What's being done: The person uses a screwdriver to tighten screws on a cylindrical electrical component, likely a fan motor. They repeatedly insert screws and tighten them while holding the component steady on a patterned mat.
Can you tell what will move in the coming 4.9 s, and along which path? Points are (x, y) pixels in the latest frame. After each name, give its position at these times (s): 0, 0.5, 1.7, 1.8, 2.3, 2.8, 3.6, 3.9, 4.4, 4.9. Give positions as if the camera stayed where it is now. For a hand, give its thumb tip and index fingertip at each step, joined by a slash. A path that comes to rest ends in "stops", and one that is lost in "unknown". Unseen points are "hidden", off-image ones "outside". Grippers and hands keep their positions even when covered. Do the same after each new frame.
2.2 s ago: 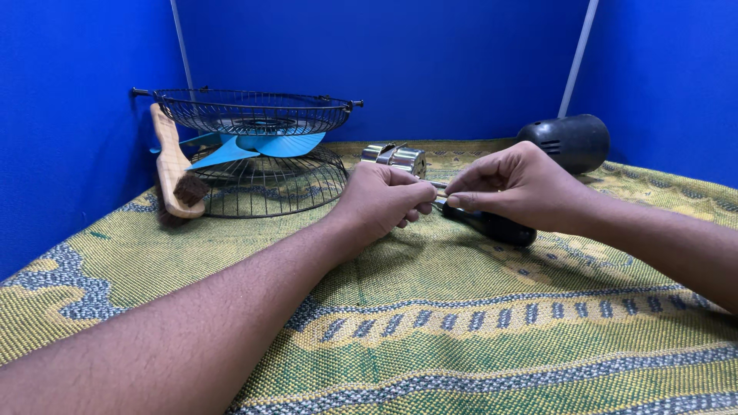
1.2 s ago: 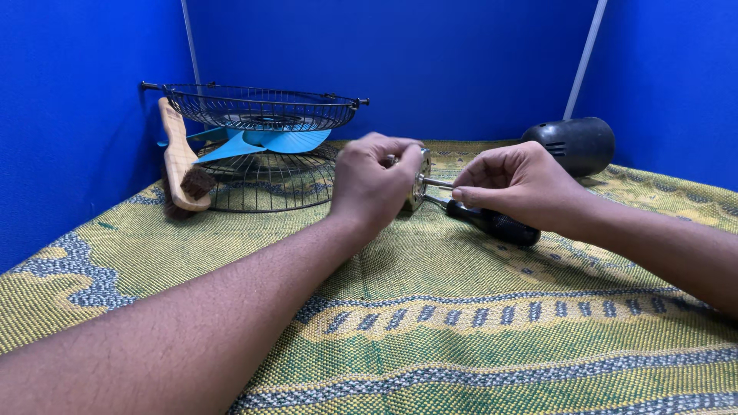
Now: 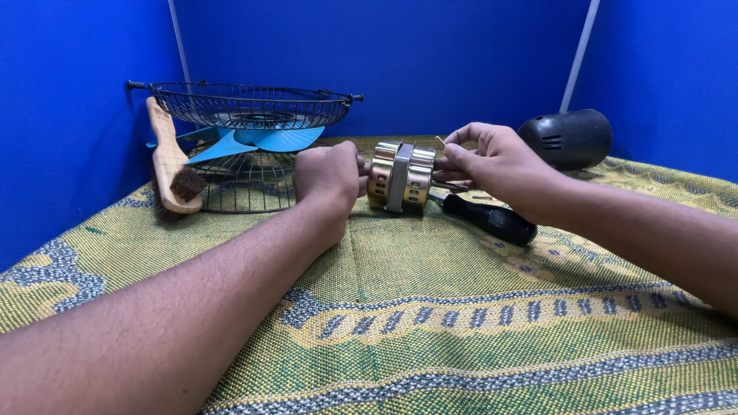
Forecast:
small brass screw: (441, 141) (452, 140) (421, 168) (419, 170) (419, 170) (419, 172) (416, 172) (415, 170) hidden hidden
left hand: (349, 162)/(360, 167) (350, 163)/(365, 169) (376, 170)/(374, 171) (383, 175)/(380, 177) (385, 176)/(381, 178) (391, 174)/(386, 174) (391, 175)/(386, 177) (389, 171)/(382, 173) stops
right hand: (448, 151)/(442, 153) (461, 150)/(455, 155) (433, 170)/(428, 161) (429, 171)/(427, 159) (429, 169)/(428, 157) (436, 189)/(429, 179) (433, 195)/(414, 178) (430, 190)/(412, 175) (428, 200)/(408, 173) (427, 198)/(407, 174)

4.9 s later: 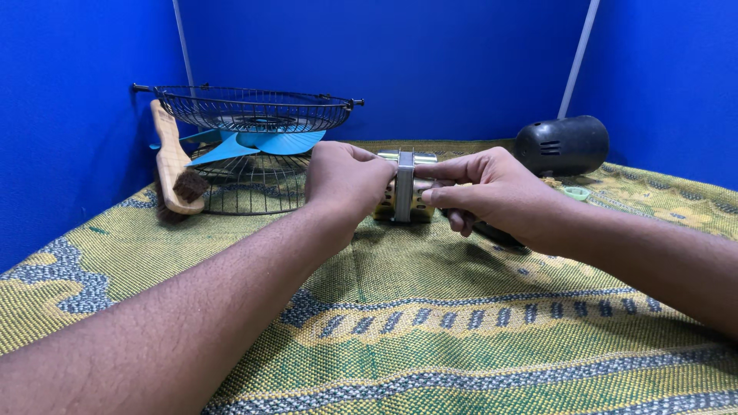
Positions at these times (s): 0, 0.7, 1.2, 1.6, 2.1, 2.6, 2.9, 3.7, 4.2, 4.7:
black-handled screwdriver: (483, 228) (483, 228) (483, 228) (483, 228) (483, 228) (483, 228) (483, 228) (526, 155) (524, 163) (523, 165)
left hand: (385, 175)/(380, 172) (388, 175)/(380, 173) (387, 176)/(380, 176) (391, 174)/(386, 176) (406, 173)/(391, 177) (394, 173)/(389, 177) (396, 173)/(387, 180) (395, 173)/(386, 178) (394, 174)/(385, 177) (415, 175)/(392, 178)
right hand: (425, 198)/(406, 175) (426, 197)/(410, 177) (426, 197)/(410, 177) (426, 197)/(407, 174) (436, 174)/(418, 177) (435, 188)/(415, 174) (448, 173)/(442, 171) (562, 167)/(551, 150) (562, 174)/(552, 160) (564, 177)/(554, 162)

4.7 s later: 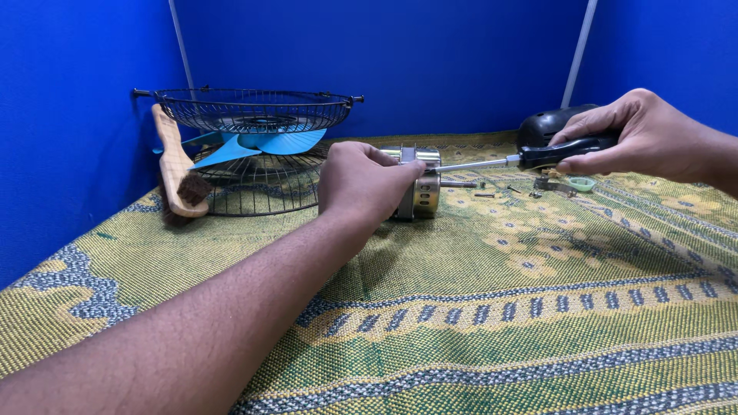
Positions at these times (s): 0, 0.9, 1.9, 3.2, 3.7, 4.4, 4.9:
left hand: (415, 171)/(392, 174) (411, 176)/(393, 176) (400, 174)/(387, 173) (387, 166)/(383, 165) (386, 174)/(384, 166) (387, 185)/(379, 177) (387, 187)/(381, 149)
right hand: (567, 169)/(556, 154) (569, 168)/(552, 146) (562, 182)/(558, 160) (570, 176)/(566, 151) (563, 158)/(550, 169) (571, 194)/(559, 155) (572, 164)/(570, 152)

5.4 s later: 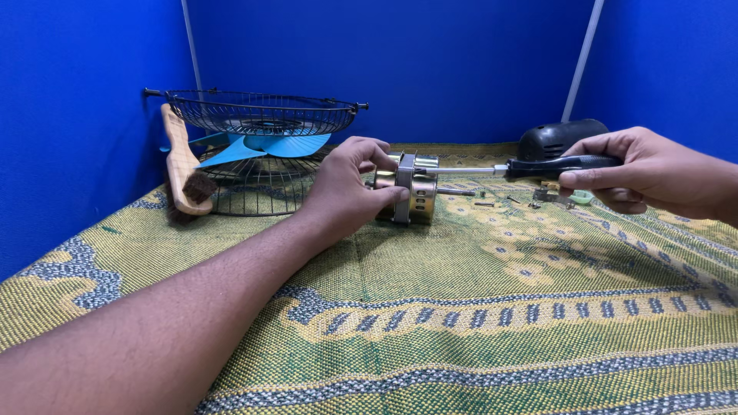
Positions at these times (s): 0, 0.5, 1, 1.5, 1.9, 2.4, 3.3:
cylindrical metal fan motor: (405, 189) (402, 177) (399, 173) stops
black-handled screwdriver: (519, 168) (510, 161) (502, 168) (503, 160) (504, 156) (504, 160) (500, 165)
small brass screw: (415, 171) (406, 158) (402, 155) stops
left hand: (403, 194)/(390, 172) (407, 192)/(391, 158) (399, 188)/(383, 152) (397, 187)/(381, 153) stops
right hand: (566, 178)/(566, 181) (549, 185)/(548, 159) (538, 160)/(528, 170) (556, 148)/(551, 176) (561, 177)/(557, 155) (556, 193)/(566, 165) (551, 184)/(552, 184)

